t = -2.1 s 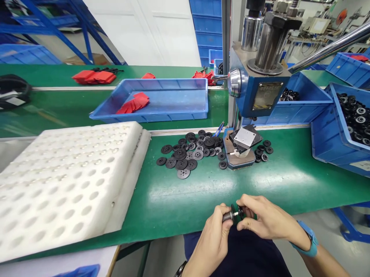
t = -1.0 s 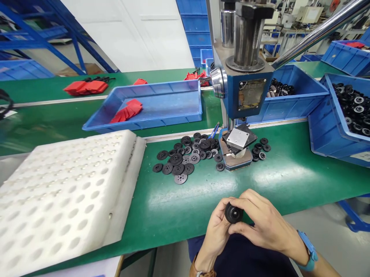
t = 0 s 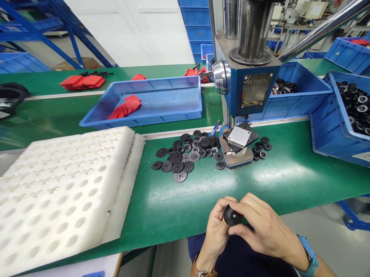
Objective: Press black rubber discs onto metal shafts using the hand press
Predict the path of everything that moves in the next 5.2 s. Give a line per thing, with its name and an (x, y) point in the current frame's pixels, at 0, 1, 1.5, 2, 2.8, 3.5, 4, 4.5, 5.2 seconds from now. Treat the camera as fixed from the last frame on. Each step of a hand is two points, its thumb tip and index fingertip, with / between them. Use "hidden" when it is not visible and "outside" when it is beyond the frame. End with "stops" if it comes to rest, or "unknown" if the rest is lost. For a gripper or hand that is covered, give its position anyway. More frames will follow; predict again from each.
metal shaft with dark rotor and disc: (231, 215) (229, 213) (231, 216) (231, 213) (229, 218) (230, 216) (223, 142) (236, 127) (237, 129)
black rubber disc with hub: (234, 216) (242, 212) (244, 214) (243, 210) (233, 220) (234, 218) (237, 146) (243, 131) (243, 131)
left hand: (236, 216)/(234, 210) (231, 215)/(234, 209) (231, 221)/(238, 212) (231, 217)/(237, 209) (235, 219)/(232, 212) (234, 219)/(233, 211) (228, 139)/(222, 141) (244, 128)/(237, 133) (249, 126)/(247, 130)
right hand: (230, 231)/(227, 210) (241, 226)/(237, 207) (242, 226)/(239, 211) (240, 221)/(239, 208) (228, 239)/(227, 211) (229, 235)/(227, 207) (278, 183)/(279, 166) unknown

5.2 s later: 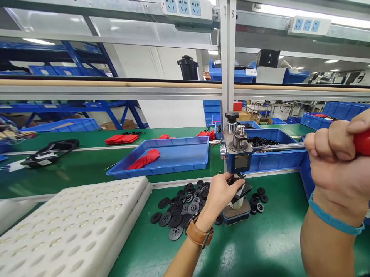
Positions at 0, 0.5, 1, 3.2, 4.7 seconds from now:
metal shaft with dark rotor and disc: (234, 181) (235, 181) (234, 182) (234, 182) (216, 221)
black rubber disc with hub: (239, 182) (240, 182) (239, 182) (239, 183) (219, 218)
steel press lever with red knob: hidden hidden (287, 182) (284, 196) (312, 137)
left hand: (242, 179)/(241, 182) (242, 180)/(241, 183) (242, 180)/(240, 185) (241, 180)/(240, 183) (217, 208)/(219, 214)

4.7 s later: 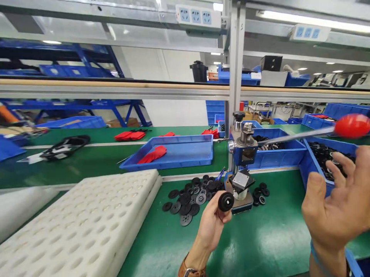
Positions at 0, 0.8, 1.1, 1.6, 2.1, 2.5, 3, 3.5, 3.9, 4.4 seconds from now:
metal shaft with dark rotor and disc: (224, 204) (222, 251) (223, 251) (239, 240) hidden hidden hidden hidden hidden hidden
black rubber disc with hub: (227, 202) (223, 249) (224, 251) (247, 238) hidden hidden hidden hidden hidden hidden
steel press lever with red knob: (309, 133) (275, 132) (275, 132) (275, 132) (275, 132) (275, 132) hidden hidden hidden hidden
left hand: (225, 193)/(227, 199) (221, 237)/(222, 242) (223, 237)/(225, 246) (229, 240)/(235, 239) (195, 230)/(196, 230) (193, 209)/(191, 207) (174, 230)/(178, 223) (121, 202)/(117, 202) (127, 200)/(124, 201) (90, 205)/(96, 204)
right hand: (308, 175)/(363, 151) (232, 263)/(225, 255) (232, 259)/(223, 258) (241, 243)/(241, 228) (290, 133)/(282, 135) (249, 201)/(247, 196) (221, 244)/(217, 242) (200, 246)/(199, 243) (138, 208)/(139, 201) (131, 197)/(137, 191)

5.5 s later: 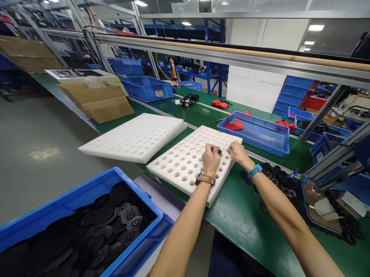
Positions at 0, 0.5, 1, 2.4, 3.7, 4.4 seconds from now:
metal shaft with dark rotor: (219, 152) (226, 170) (235, 194) stops
metal shaft with dark rotor: hidden (252, 183) (241, 195) stops
left hand: (215, 147)/(216, 149) (237, 173)/(237, 176) (210, 151)/(208, 151) (215, 161)/(217, 164) (180, 148)/(180, 148) (174, 148)/(175, 150)
right hand: (224, 149)/(227, 146) (245, 175)/(250, 181) (226, 156)/(229, 155) (221, 150)/(224, 147) (186, 152)/(189, 149) (178, 149)/(180, 149)

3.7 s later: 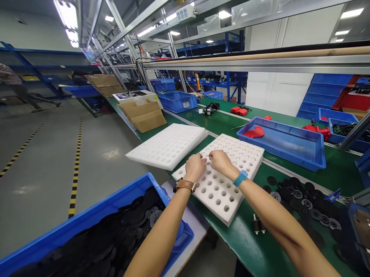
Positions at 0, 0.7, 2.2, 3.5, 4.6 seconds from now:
metal shaft with dark rotor: hidden hidden hidden (291, 214) (283, 255)
left hand: (202, 158)/(202, 157) (197, 157)/(198, 159) (224, 164)/(222, 161) (243, 195)/(245, 200) (215, 157)/(213, 157)
right hand: (207, 161)/(210, 159) (200, 158)/(202, 158) (296, 216)/(292, 213) (290, 202)/(290, 211) (225, 161)/(228, 157)

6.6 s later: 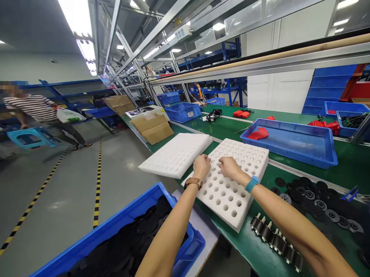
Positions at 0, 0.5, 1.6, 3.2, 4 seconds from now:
left hand: (208, 159)/(209, 159) (207, 159)/(209, 160) (294, 233)/(297, 235) outside outside
right hand: (216, 166)/(219, 163) (208, 162)/(211, 159) outside (323, 242)/(322, 228) outside

